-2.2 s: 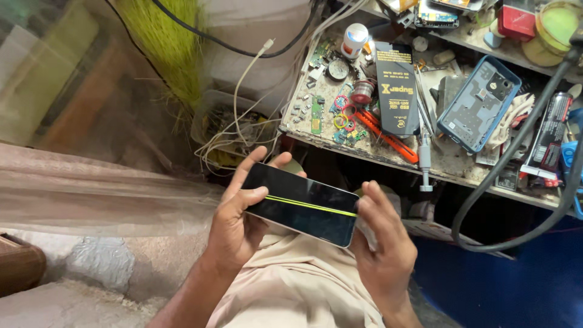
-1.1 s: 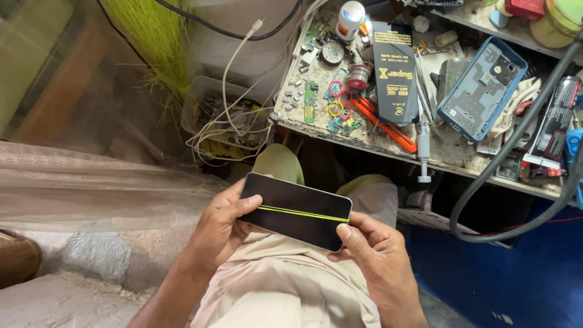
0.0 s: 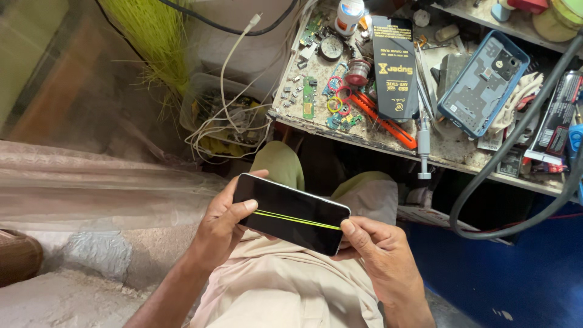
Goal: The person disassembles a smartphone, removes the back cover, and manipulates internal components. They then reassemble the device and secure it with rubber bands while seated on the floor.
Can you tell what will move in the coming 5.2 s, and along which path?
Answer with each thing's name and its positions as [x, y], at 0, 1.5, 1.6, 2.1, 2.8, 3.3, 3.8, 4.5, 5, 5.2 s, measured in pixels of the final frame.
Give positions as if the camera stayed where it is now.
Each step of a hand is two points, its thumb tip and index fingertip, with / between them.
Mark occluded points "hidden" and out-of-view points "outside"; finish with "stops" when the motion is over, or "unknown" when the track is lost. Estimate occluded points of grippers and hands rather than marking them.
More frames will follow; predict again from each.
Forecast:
smartphone with a lengthwise yellow band: [291, 214] [295, 202] [296, 202] [290, 239] [313, 252] [315, 243] [324, 258] [328, 262] [324, 255] [326, 256]
left hand: [252, 203]/[266, 175] [266, 204]/[252, 156] [268, 207]/[254, 157] [300, 219]/[304, 206] [304, 216]/[309, 203] [293, 206]/[298, 195] [304, 222]/[308, 212] [303, 230]/[307, 220] [302, 236]/[304, 226] [301, 239]/[303, 228]
right hand: [349, 226]/[334, 226] [347, 223]/[337, 201] [346, 224]/[338, 202] [329, 223]/[323, 204] [321, 228]/[323, 223] [323, 236]/[326, 224] [327, 244]/[330, 229] [334, 250]/[335, 237] [340, 259]/[341, 242] [344, 262]/[344, 245]

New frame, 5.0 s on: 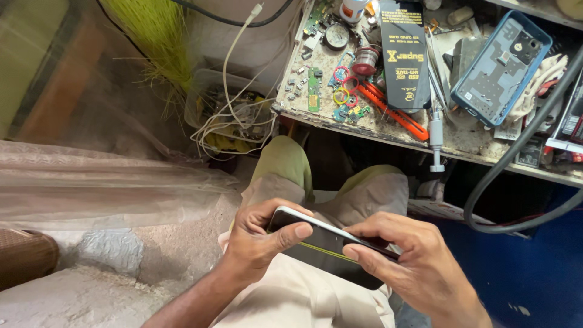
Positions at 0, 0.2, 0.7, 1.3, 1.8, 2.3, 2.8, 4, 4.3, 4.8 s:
smartphone with a lengthwise yellow band: [330, 249] [331, 250] [328, 243] [323, 240] [309, 188] [282, 183] [294, 176] [333, 197] [327, 197] [325, 201]
yellow rubber band: [341, 97] [341, 97] [341, 97] [341, 97] [341, 97] [345, 86] [321, 166] [349, 201] [330, 198] [324, 191]
left hand: [307, 230]/[309, 220] [306, 233]/[307, 222] [310, 243]/[314, 228] [318, 229]/[318, 210] [313, 193]/[314, 181] [287, 180]/[290, 166] [306, 174]/[292, 123] [326, 213]/[347, 155] [334, 212]/[327, 186] [335, 220]/[346, 198]
right hand: [346, 253]/[347, 235] [350, 256]/[350, 239] [340, 253]/[343, 233] [339, 239]/[337, 230] [337, 191]/[334, 179] [349, 90]/[353, 89] [332, 163]/[336, 158] [348, 214]/[351, 175] [338, 218]/[333, 208] [353, 208]/[342, 213]

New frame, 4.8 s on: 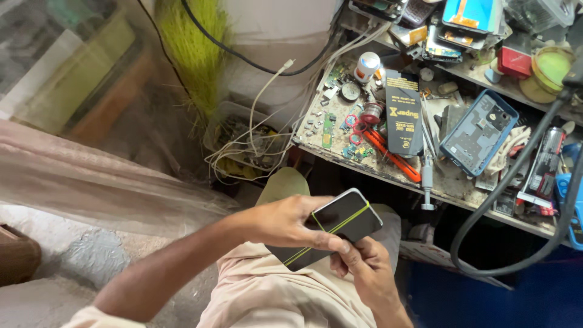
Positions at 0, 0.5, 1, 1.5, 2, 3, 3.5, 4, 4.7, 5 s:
smartphone with a lengthwise yellow band: [326, 231] [297, 224] [315, 228] [317, 244] [314, 237] [316, 224] [330, 216] [339, 218] [336, 219] [310, 228]
yellow rubber band: [321, 225] [352, 256] [309, 247] [339, 255] [332, 238] [319, 210] [330, 206] [339, 210] [341, 221] [310, 238]
left hand: [335, 247]/[344, 231] [306, 231]/[318, 225] [307, 237]/[325, 220] [321, 262]/[330, 251] [305, 238]/[324, 212] [322, 213]/[319, 186] [332, 204]/[322, 182] [331, 214]/[312, 204] [325, 199]/[330, 181] [300, 208]/[310, 202]
right hand: [347, 243]/[336, 247] [394, 279]/[401, 281] [322, 288]/[324, 273] [383, 269]/[387, 272] [332, 267]/[344, 230] [341, 231]/[349, 216] [343, 225]/[355, 206] [356, 224]/[369, 215] [356, 235]/[350, 218] [480, 154]/[487, 149]

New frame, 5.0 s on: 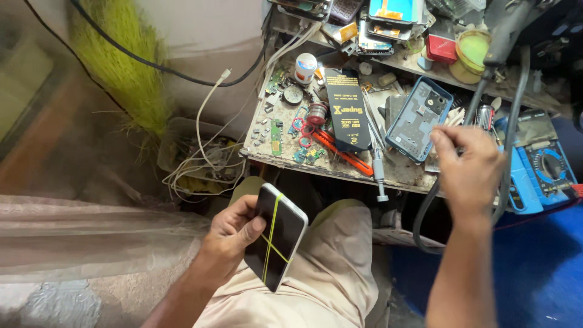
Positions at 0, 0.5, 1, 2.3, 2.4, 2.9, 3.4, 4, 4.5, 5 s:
smartphone with a lengthwise yellow band: [275, 238] [264, 238] [262, 240] [282, 240] [283, 240] [270, 258] [268, 286] [264, 285] [268, 285] [266, 291]
yellow rubber band: [275, 249] [263, 251] [261, 252] hidden hidden [267, 268] [268, 288] [267, 287] [272, 286] [272, 290]
small SIM card tray: hidden hidden hidden [321, 231] [320, 233] [322, 233] [300, 244] [295, 249] [292, 246] hidden
left hand: [262, 220]/[272, 211] [251, 228]/[260, 216] [249, 229]/[257, 217] [271, 243]/[267, 226] [270, 243]/[266, 225] [268, 234]/[280, 225] [258, 245]/[303, 275] [270, 260]/[294, 281] [272, 255]/[300, 281] [267, 253]/[303, 275]
right hand: [428, 140]/[434, 134] [424, 115]/[427, 98] [432, 106]/[430, 93] [330, 233]/[340, 223] [329, 234]/[337, 226] [328, 237]/[337, 225] [306, 241]/[316, 232] [303, 248]/[305, 238] [302, 250]/[300, 239] [296, 263]/[290, 246]

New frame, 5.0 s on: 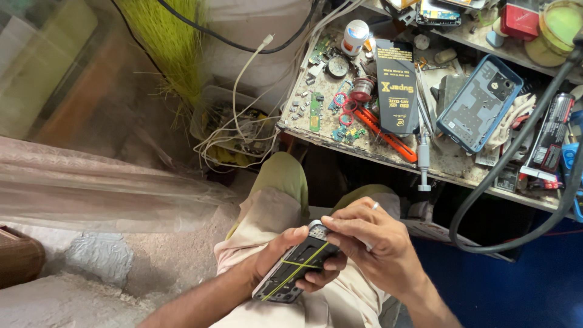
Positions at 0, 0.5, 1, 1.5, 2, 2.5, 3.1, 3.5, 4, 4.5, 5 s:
smartphone with a lengthwise yellow band: [296, 264] [294, 264] [292, 267] [289, 263] [327, 248] [328, 220] [360, 208] [349, 191] [347, 178] [345, 181] [341, 184]
yellow rubber band: [302, 264] [298, 267] [297, 269] [294, 266] [332, 250] [328, 218] [362, 214] [351, 194] [347, 182] [347, 186] [344, 190]
gray precision screwdriver: [423, 155] [423, 155] [423, 155] [423, 155] [423, 155] [423, 155] [423, 155] [432, 148] [504, 175] [417, 158] [401, 156]
left hand: [300, 226]/[335, 253] [301, 238]/[336, 255] [304, 244]/[338, 265] [303, 245]/[334, 260] [297, 209]/[348, 246] [326, 206]/[347, 174] [360, 190]/[382, 169] [346, 173]/[375, 162] [344, 158]/[368, 153] [346, 165]/[361, 146] [343, 171]/[357, 151]
right hand: [329, 240]/[326, 222] [331, 245]/[336, 233] [335, 251]/[339, 239] [335, 250]/[334, 238] [379, 237]/[374, 225] [363, 278]/[361, 263] [448, 223]/[449, 212] [434, 161]/[452, 147] [503, 173]/[520, 160] [422, 161]/[429, 144] [408, 159]/[411, 141]

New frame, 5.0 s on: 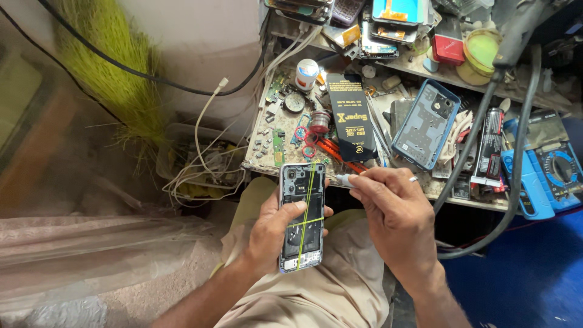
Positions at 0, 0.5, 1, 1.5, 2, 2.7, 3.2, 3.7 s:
smartphone with a lengthwise yellow band: [302, 217] [300, 216] [296, 216] [297, 213] [296, 217] [290, 220] [299, 217] [304, 222]
yellow rubber band: [305, 222] [306, 218] [303, 218] [304, 216] [304, 219] [293, 225] [306, 222] [310, 228]
gray precision screwdriver: [353, 183] [353, 187] [355, 188] [356, 189] [357, 191] [477, 172] [450, 183] [351, 219]
left hand: [301, 205]/[313, 182] [301, 210]/[304, 175] [299, 211]/[302, 174] [299, 212]/[303, 169] [298, 212]/[304, 171] [291, 199]/[291, 180] [301, 202]/[295, 173] [311, 209]/[315, 199]
right hand: [356, 190]/[355, 175] [351, 189]/[356, 175] [353, 190]/[366, 163] [352, 195]/[372, 161] [354, 200]/[365, 177] [467, 171]/[477, 161] [443, 188]/[455, 176] [348, 227]/[353, 216]

